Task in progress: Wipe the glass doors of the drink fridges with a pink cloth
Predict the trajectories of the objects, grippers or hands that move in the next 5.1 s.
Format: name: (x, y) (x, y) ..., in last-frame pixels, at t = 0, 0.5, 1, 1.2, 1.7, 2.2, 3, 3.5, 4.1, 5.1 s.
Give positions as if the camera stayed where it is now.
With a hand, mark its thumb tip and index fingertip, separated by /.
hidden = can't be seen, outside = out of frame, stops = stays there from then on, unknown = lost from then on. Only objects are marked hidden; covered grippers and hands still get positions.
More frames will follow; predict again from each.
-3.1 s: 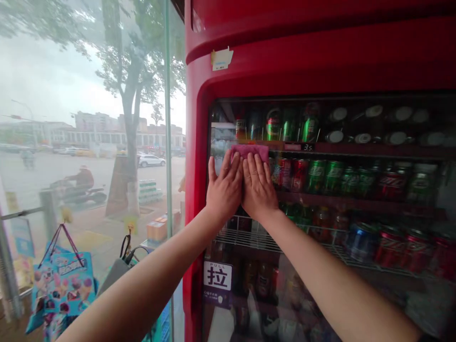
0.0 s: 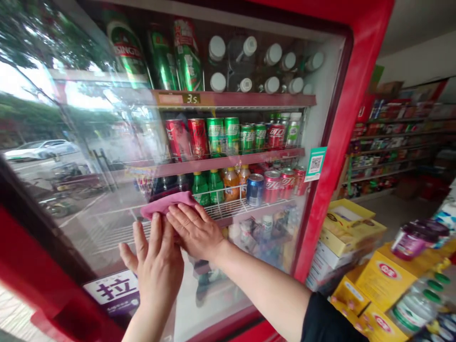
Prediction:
pink cloth: (169, 206) (238, 189) (301, 188) (308, 191) (252, 188) (152, 196) (57, 204) (173, 163) (287, 124) (270, 92)
left hand: (173, 242)/(165, 217) (238, 221)/(240, 197) (294, 211)/(301, 195) (300, 212)/(305, 198) (237, 218)/(245, 199) (130, 243)/(134, 213) (84, 251)/(47, 223) (174, 207)/(168, 175) (273, 161)/(285, 135) (250, 127)/(264, 102)
right hand: (174, 237)/(165, 216) (237, 213)/(236, 196) (293, 208)/(299, 190) (294, 209)/(305, 193) (239, 210)/(248, 191) (148, 229)/(142, 203) (76, 241)/(51, 216) (177, 196)/(168, 169) (278, 155)/(279, 129) (252, 125)/(263, 95)

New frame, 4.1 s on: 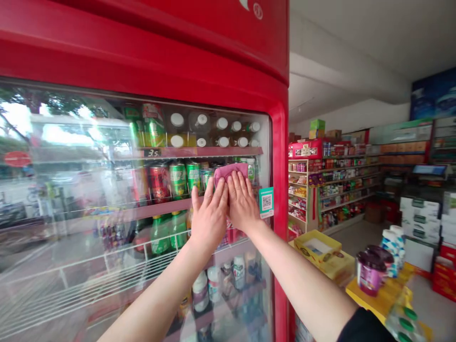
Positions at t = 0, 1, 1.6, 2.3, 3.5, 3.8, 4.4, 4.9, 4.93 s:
pink cloth: (231, 175) (210, 155) (6, 155) outside (212, 122) (255, 131) (230, 125) (125, 109) (117, 109)
left hand: (220, 207)/(228, 184) (193, 181)/(204, 163) outside outside (210, 151)/(212, 129) (251, 152)/(255, 135) (222, 148)/(228, 128) (113, 149)/(119, 120) (104, 149)/(110, 119)
right hand: (229, 199)/(227, 178) (200, 177)/(208, 155) (2, 199)/(5, 157) outside (210, 152)/(210, 126) (249, 153)/(252, 133) (222, 148)/(228, 125) (125, 145)/(127, 112) (117, 145)/(118, 111)

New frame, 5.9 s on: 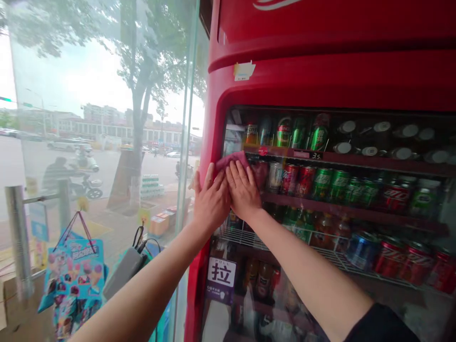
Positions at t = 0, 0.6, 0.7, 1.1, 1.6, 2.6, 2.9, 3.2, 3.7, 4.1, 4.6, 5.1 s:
pink cloth: (232, 164) (232, 214) (233, 219) (239, 249) outside outside (375, 335) (384, 231) (278, 191) (236, 192) (340, 202) (287, 185)
left hand: (228, 190)/(232, 172) (226, 244)/(229, 226) (227, 252)/(232, 234) (231, 277)/(233, 254) (252, 327)/(250, 330) outside (353, 332)/(344, 317) (288, 253)/(279, 241) (236, 231)/(224, 213) (233, 223)/(220, 205) (249, 225)/(235, 206) (231, 227)/(221, 202)
right hand: (228, 188)/(226, 167) (227, 237)/(220, 220) (228, 243)/(220, 227) (246, 265)/(238, 251) (284, 317)/(264, 329) outside (381, 320)/(354, 303) (398, 239)/(389, 223) (257, 202)/(272, 183) (226, 212)/(225, 190) (315, 213)/(334, 191) (265, 195)/(284, 175)

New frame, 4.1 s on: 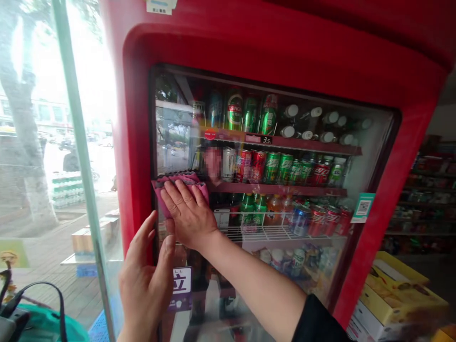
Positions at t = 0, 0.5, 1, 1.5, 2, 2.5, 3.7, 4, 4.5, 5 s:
pink cloth: (180, 191) (287, 187) (239, 176) (172, 179) (280, 170) (359, 167) (383, 146) (362, 135) (325, 124) (393, 125)
left hand: (171, 237)/(153, 215) (194, 234)/(176, 211) (167, 244)/(149, 212) (174, 235)/(153, 206) (238, 224)/(219, 198) (271, 218)/(252, 196) (325, 168)/(326, 143) (322, 161)/(318, 136) (332, 154)/(328, 126) (385, 147)/(383, 127)
right hand: (166, 219)/(161, 191) (267, 200)/(282, 177) (216, 189)/(235, 165) (154, 206)/(153, 177) (262, 188)/(271, 161) (343, 173)/(365, 155) (362, 154)/(386, 133) (346, 138)/(374, 123) (308, 150)/(310, 121) (364, 140)/(387, 118)

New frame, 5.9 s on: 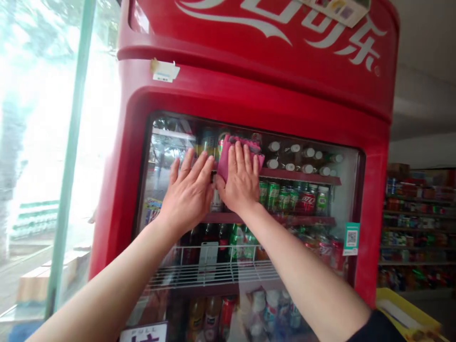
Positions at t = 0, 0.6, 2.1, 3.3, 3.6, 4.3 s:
pink cloth: (239, 157) (159, 180) (159, 222) (154, 240) (184, 243) (272, 237)
left hand: (213, 185)/(214, 159) (136, 208)/(146, 176) (146, 262)/(154, 225) (146, 287)/(149, 248) (179, 285)/(185, 250) (270, 270)/(281, 242)
right hand: (216, 174)/(230, 146) (137, 203)/(136, 174) (162, 257)/(151, 234) (152, 282)/(147, 255) (190, 280)/(178, 261) (277, 269)/(270, 250)

